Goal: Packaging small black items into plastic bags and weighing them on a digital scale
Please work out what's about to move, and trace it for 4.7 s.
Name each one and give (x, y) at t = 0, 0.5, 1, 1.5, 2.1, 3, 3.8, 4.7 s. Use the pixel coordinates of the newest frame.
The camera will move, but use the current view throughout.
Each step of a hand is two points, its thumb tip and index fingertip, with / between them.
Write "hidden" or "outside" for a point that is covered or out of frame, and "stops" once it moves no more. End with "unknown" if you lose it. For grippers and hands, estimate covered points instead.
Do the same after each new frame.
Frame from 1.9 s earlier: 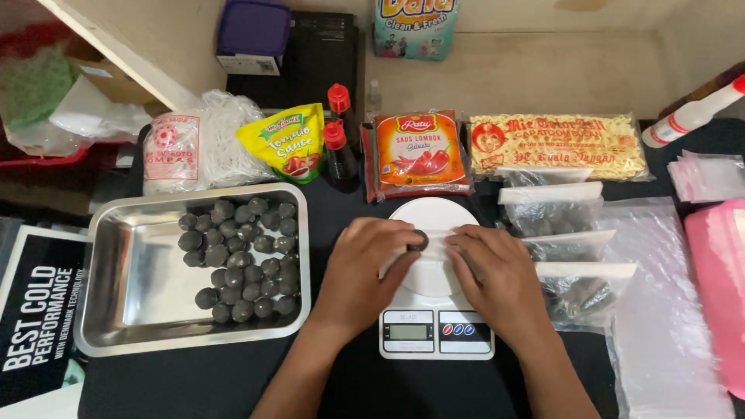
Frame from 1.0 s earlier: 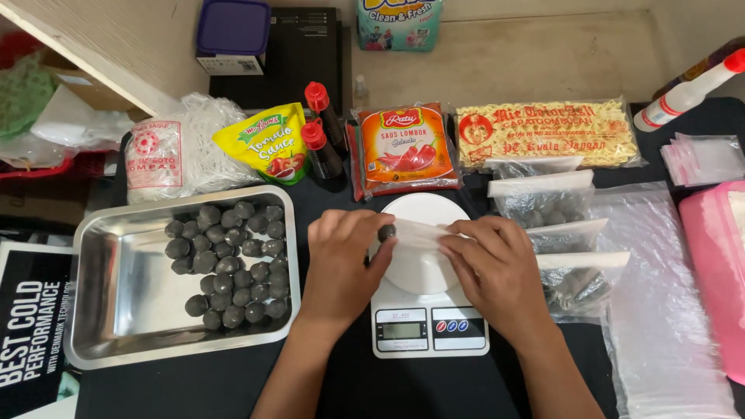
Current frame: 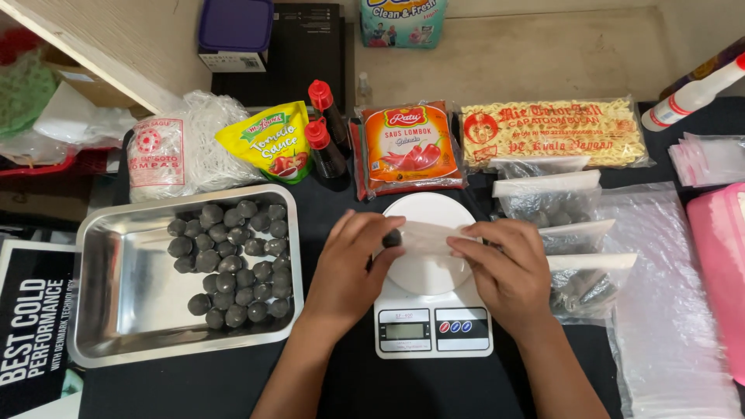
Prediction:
clear plastic bag: (426, 239) (414, 233) (415, 248) (421, 243) (418, 243) (419, 249) (414, 256) (422, 249)
left hand: (399, 245)/(402, 224) (385, 249)/(396, 231) (398, 255)/(390, 236) (413, 274)/(410, 249) (396, 259)/(399, 246) (387, 258)/(383, 234) (394, 263)/(400, 238) (390, 260)/(402, 256)
right hand: (462, 245)/(451, 242) (431, 247)/(428, 244) (437, 250)/(431, 256) (439, 246)/(437, 254) (443, 248)/(442, 247) (450, 263)/(451, 216) (441, 276)/(430, 272) (448, 252)/(446, 243)

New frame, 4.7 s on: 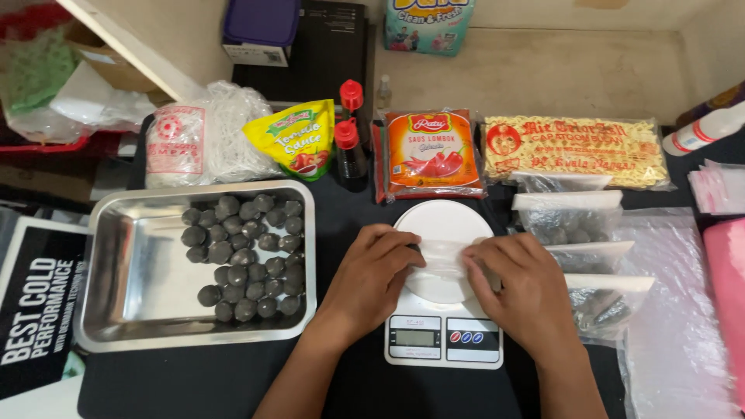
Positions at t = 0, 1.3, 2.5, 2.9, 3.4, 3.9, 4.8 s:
left hand: (408, 266)/(422, 262) (407, 259)/(402, 240) (424, 271)/(418, 247) (415, 264)/(420, 253) (423, 272)/(425, 244) (412, 260)/(422, 243) (287, 230)/(275, 200)
right hand: (469, 261)/(467, 253) (463, 276)/(461, 246) (465, 273)/(456, 256) (459, 270)/(454, 250) (466, 262)/(459, 244) (456, 268)/(455, 249) (463, 266)/(460, 252)

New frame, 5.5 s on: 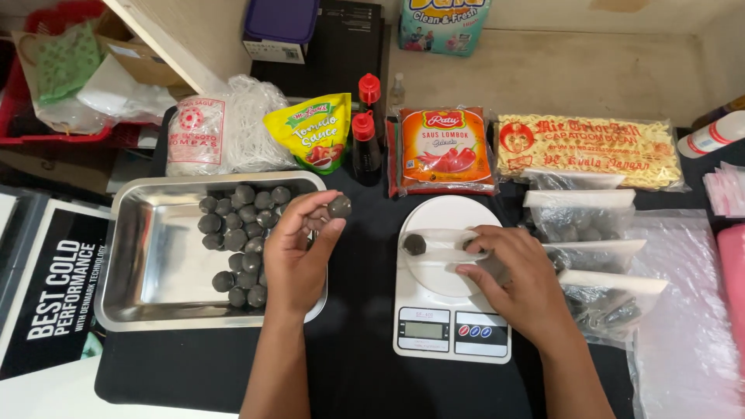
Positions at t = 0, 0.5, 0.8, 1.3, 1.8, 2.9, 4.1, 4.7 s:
clear plastic bag: (443, 248) (454, 248) (458, 246) (461, 244) (463, 244) (448, 242) (441, 243) (458, 253)
small black ball: (340, 207) (443, 247) (444, 245) (447, 243) (449, 241) (440, 237) (440, 237) hidden
small black ball: (267, 219) (267, 219) (267, 219) (267, 219) (267, 219) hidden (381, 225) (456, 246)
left hand: (341, 221)/(332, 193) (446, 254)/(443, 239) (439, 252)/(447, 239) (439, 256)/(442, 238) (442, 251)/(448, 235) (310, 210)/(309, 196) (382, 239)/(368, 239) (450, 263)/(449, 238)
right hand: (463, 266)/(470, 252) (464, 264)/(462, 252) (464, 265)/(466, 251) (477, 255)/(481, 248) (481, 255)/(475, 243) (479, 260)/(474, 226) (477, 262)/(464, 251) (467, 269)/(462, 255)

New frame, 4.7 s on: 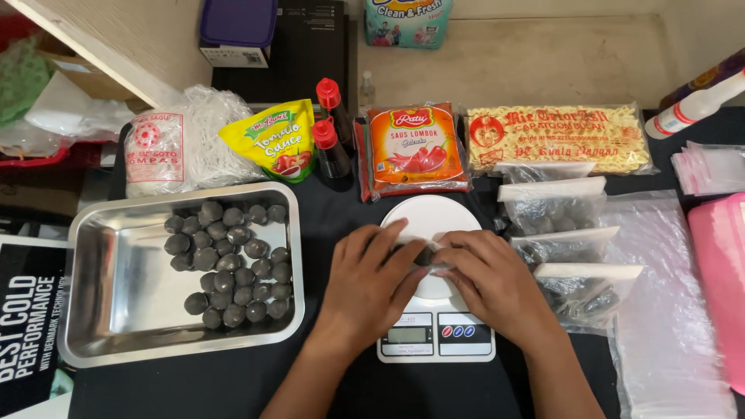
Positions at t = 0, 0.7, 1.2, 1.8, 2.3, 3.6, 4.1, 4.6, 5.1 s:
clear plastic bag: (432, 257) (426, 259) (428, 260) (426, 257) (428, 253) (431, 257) (432, 264) (432, 257) (422, 273)
left hand: (424, 268)/(421, 243) (399, 257)/(399, 256) (416, 267)/(414, 258) (397, 259)/(400, 247) (388, 257)/(394, 244) (384, 262)/(397, 248) (405, 276)/(410, 248) (396, 267)/(411, 252) (388, 272)/(395, 267)
right hand: (442, 272)/(436, 258) (445, 270)/(438, 239) (443, 266)/(441, 261) (467, 255)/(464, 252) (475, 258)/(464, 242) (478, 262)/(470, 256) (457, 294)/(477, 236) (457, 273)/(459, 269) (465, 285)/(466, 291)

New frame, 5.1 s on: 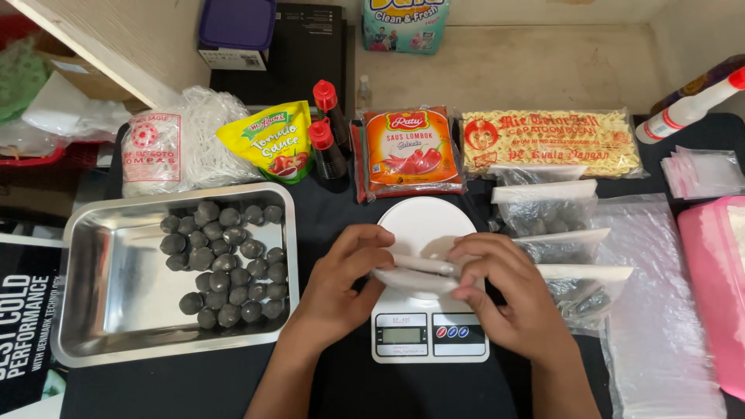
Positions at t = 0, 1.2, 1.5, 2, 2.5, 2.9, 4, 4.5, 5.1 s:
clear plastic bag: (417, 274) (422, 269) (421, 264) (417, 257) (421, 254) (421, 254) (440, 247) (433, 261) (436, 254)
small black ball: (277, 274) (277, 274) (277, 274) (286, 267) (294, 261) (301, 256) hidden hidden hidden
left hand: (383, 272)/(390, 267) (390, 289)/(414, 253) (393, 278)/(394, 268) (323, 245)/(338, 237) (275, 283)/(281, 261) (294, 266)/(287, 249) (454, 272)/(462, 259) (417, 268)/(424, 226) (422, 286)/(432, 248)
right hand: (459, 285)/(460, 291) (447, 285)/(439, 274) (468, 275)/(446, 270) (456, 270)/(444, 259) (450, 277)/(446, 254) (447, 274)/(441, 249) (450, 273)/(446, 234) (443, 280)/(450, 225) (433, 281)/(442, 222)

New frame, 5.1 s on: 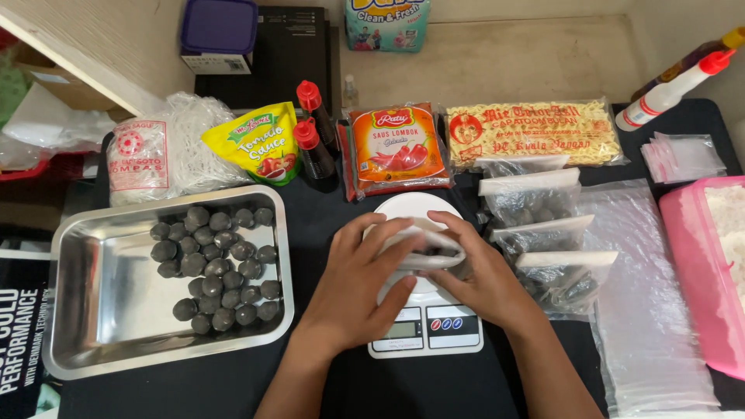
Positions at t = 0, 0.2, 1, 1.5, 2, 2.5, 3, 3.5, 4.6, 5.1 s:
small black ball: (267, 254) (267, 254) (267, 254) (267, 254) (275, 248) (284, 243) (292, 238) hidden hidden hidden
left hand: (413, 278)/(421, 241) (425, 287)/(421, 246) (417, 280)/(417, 269) (393, 269)/(381, 198) (317, 263)/(333, 217) (270, 260)/(260, 242) (298, 250)/(289, 225) (402, 256)/(410, 237) (386, 260)/(399, 238) (392, 265)/(394, 256)
right hand: (425, 273)/(431, 215) (441, 278)/(429, 215) (429, 277)/(426, 220) (439, 270)/(432, 217) (437, 267)/(429, 224) (432, 276)/(428, 227) (441, 266)/(423, 228) (431, 264)/(419, 235) (428, 266)/(440, 257) (432, 258)/(441, 256)

